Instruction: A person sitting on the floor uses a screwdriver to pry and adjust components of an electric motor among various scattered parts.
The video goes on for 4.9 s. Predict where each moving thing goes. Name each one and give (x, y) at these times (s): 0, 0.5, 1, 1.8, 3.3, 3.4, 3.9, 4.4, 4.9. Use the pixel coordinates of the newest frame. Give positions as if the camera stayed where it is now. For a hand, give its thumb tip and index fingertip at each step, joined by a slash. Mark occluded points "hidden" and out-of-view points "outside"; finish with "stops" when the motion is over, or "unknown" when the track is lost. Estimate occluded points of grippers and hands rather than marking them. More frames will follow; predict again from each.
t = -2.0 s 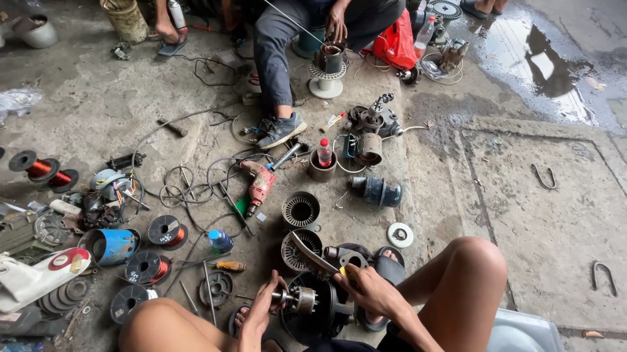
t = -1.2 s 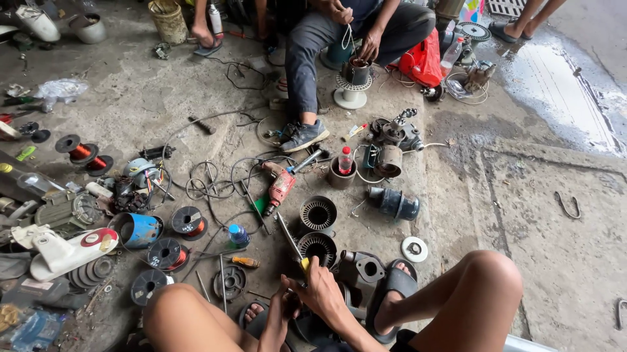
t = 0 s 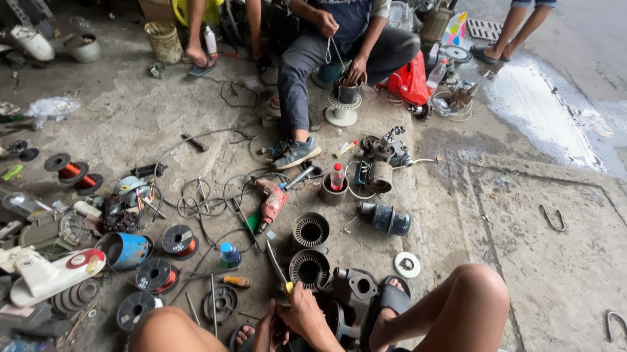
wire brush with yellow handle: (281, 276) (284, 276) (283, 275) (300, 274) (343, 313) (342, 312) (342, 316) (343, 312) (344, 311)
metal motor rotor with shaft: hidden hidden hidden (295, 313) (308, 320) (307, 319) (300, 316) stops
left hand: (270, 301)/(291, 309) (272, 301)/(286, 321) (278, 299)/(286, 314) (288, 301)/(295, 306) (281, 321)/(279, 311) (277, 318)/(279, 317) (269, 310)/(272, 303) (316, 324)/(306, 322) (314, 320)/(308, 325)
right hand: (280, 305)/(293, 292) (281, 305)/(293, 293) (283, 302)/(294, 294) (293, 300)/(309, 303) (358, 330)/(376, 340) (358, 329)/(375, 339) (358, 332)/(375, 343) (357, 331)/(372, 336) (360, 327)/(376, 334)

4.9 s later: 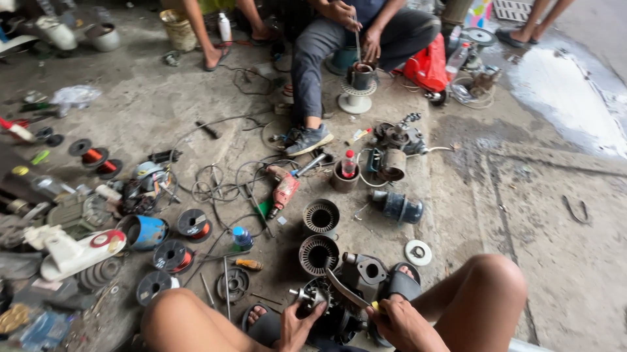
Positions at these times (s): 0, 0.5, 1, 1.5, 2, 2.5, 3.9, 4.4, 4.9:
wire brush with yellow handle: (354, 297) (359, 300) (359, 300) (358, 303) (346, 291) (346, 297) (344, 287) (338, 291) (348, 300)
left hand: (324, 306)/(318, 310) (326, 310)/(320, 309) (327, 306)/(321, 309) (325, 304)/(320, 313) (324, 307)/(321, 313) (320, 299)/(316, 318) (318, 305)/(313, 327) (317, 304)/(313, 316) (314, 301)/(310, 309)
right hand: (370, 314)/(386, 321) (371, 315)/(390, 330) (371, 315)/(390, 331) (370, 317)/(390, 331) (352, 305)/(369, 314) (358, 311)/(372, 315) (355, 300)/(362, 307) (347, 309)/(361, 318) (359, 315)/(375, 320)

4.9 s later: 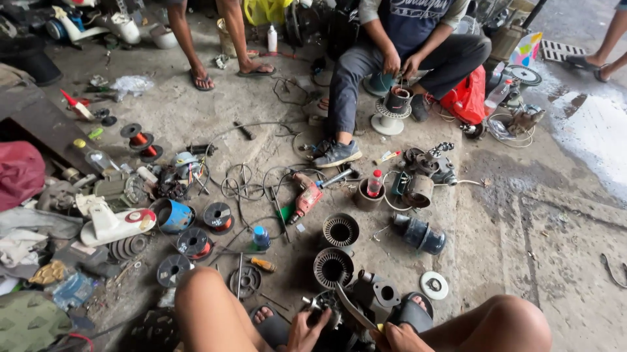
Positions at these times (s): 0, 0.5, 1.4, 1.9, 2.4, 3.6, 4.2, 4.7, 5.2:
left hand: (328, 311)/(323, 319) (322, 311)/(313, 318) (326, 311)/(323, 322) (324, 311)/(322, 334) (321, 312)/(326, 329) (322, 321)/(325, 328) (325, 318)/(326, 324) (324, 317)/(327, 326) (325, 318)/(324, 328)

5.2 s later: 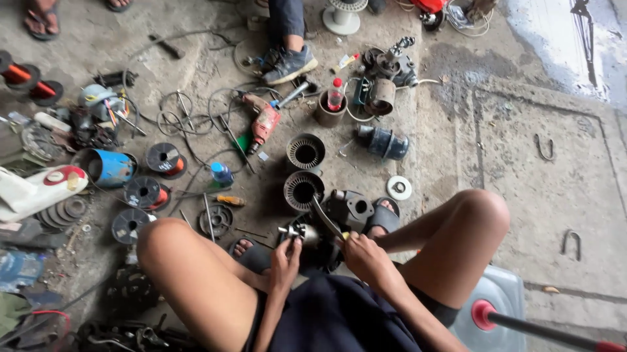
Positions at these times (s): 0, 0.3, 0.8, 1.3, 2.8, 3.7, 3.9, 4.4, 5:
wire brush with yellow handle: (333, 227) (335, 229) (341, 238) (341, 240) (329, 234) (352, 221) (350, 224) (351, 231) (339, 234)
left hand: (299, 242)/(300, 250) (303, 244)/(302, 247) (300, 239)/(301, 248) (298, 240)/(299, 242) (298, 242)/(301, 245) (298, 239)/(301, 249) (311, 238)/(306, 244) (307, 231)/(306, 245) (308, 239)/(303, 240)
right hand: (340, 243)/(354, 245) (349, 245)/(357, 246) (349, 252)/(365, 259) (354, 255)/(368, 262) (338, 251)/(353, 256) (361, 237)/(380, 248) (361, 240)/(377, 247) (363, 245)/(380, 258) (347, 250)/(363, 257)

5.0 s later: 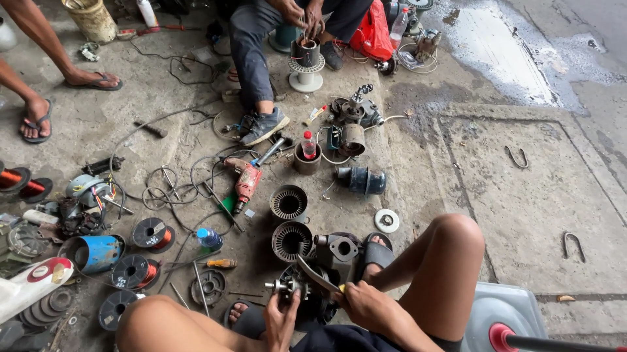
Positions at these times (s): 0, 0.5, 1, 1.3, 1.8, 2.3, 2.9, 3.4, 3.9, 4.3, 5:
wire brush with yellow handle: (326, 283) (323, 279) (316, 272) (319, 273) (316, 276) (321, 278) (329, 291) (322, 284) (314, 274) (325, 293) (340, 297)
metal motor rotor with shaft: (294, 288) (294, 290) (295, 289) (294, 287) (293, 287) (291, 286) (291, 288) (286, 291) (286, 288) (289, 297) (296, 310)
left hand: (297, 293)/(294, 294) (300, 298)/(294, 298) (294, 293)/(295, 303) (294, 293)/(293, 301) (293, 294)/(289, 296) (292, 293)/(287, 294) (290, 295)/(287, 297) (289, 297)/(286, 301) (287, 294)/(284, 300) (291, 305)/(288, 309) (281, 302)/(284, 305)
right hand: (336, 298)/(354, 303) (335, 290)/(350, 302) (325, 286)/(340, 290) (329, 288)/(346, 292) (335, 292)/(331, 280) (331, 288)/(350, 297) (342, 305)/(359, 311) (340, 300)/(338, 288) (323, 286)/(339, 288) (341, 305)/(361, 301) (355, 317)/(370, 327)

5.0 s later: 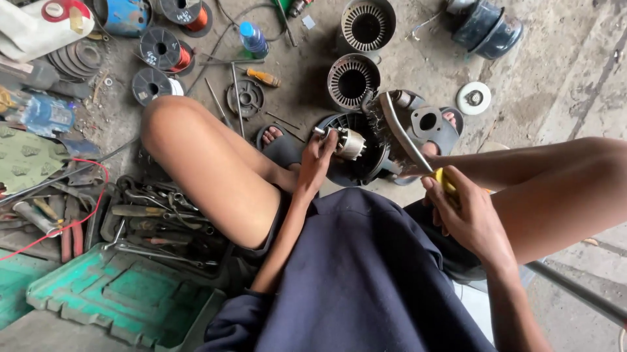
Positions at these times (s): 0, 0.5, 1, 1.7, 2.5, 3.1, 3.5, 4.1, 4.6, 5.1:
wire brush with yellow handle: (415, 154) (389, 147) (377, 163) (380, 158) (367, 121) (374, 139) (366, 129) (363, 108) (381, 133) (379, 130)
metal motor rotor with shaft: (347, 143) (348, 143) (340, 142) (340, 137) (328, 121) (334, 122) (333, 124) (332, 123) (334, 114) (329, 116)
left hand: (337, 130)/(334, 132) (337, 135)/(336, 146) (337, 133)/(336, 150) (333, 127)/(332, 141) (326, 122)/(329, 127) (328, 121)/(329, 125) (329, 121)/(330, 127) (325, 119)/(329, 127) (322, 110)/(330, 115) (332, 115)/(330, 119)
right hand: (425, 183)/(433, 198) (398, 167)/(412, 184) (380, 182)/(393, 196) (381, 182)/(398, 195) (370, 143)/(384, 156) (380, 161)/(395, 171) (371, 155)/(385, 157) (367, 127)/(383, 140) (394, 155)/(409, 167) (392, 152)/(406, 157)

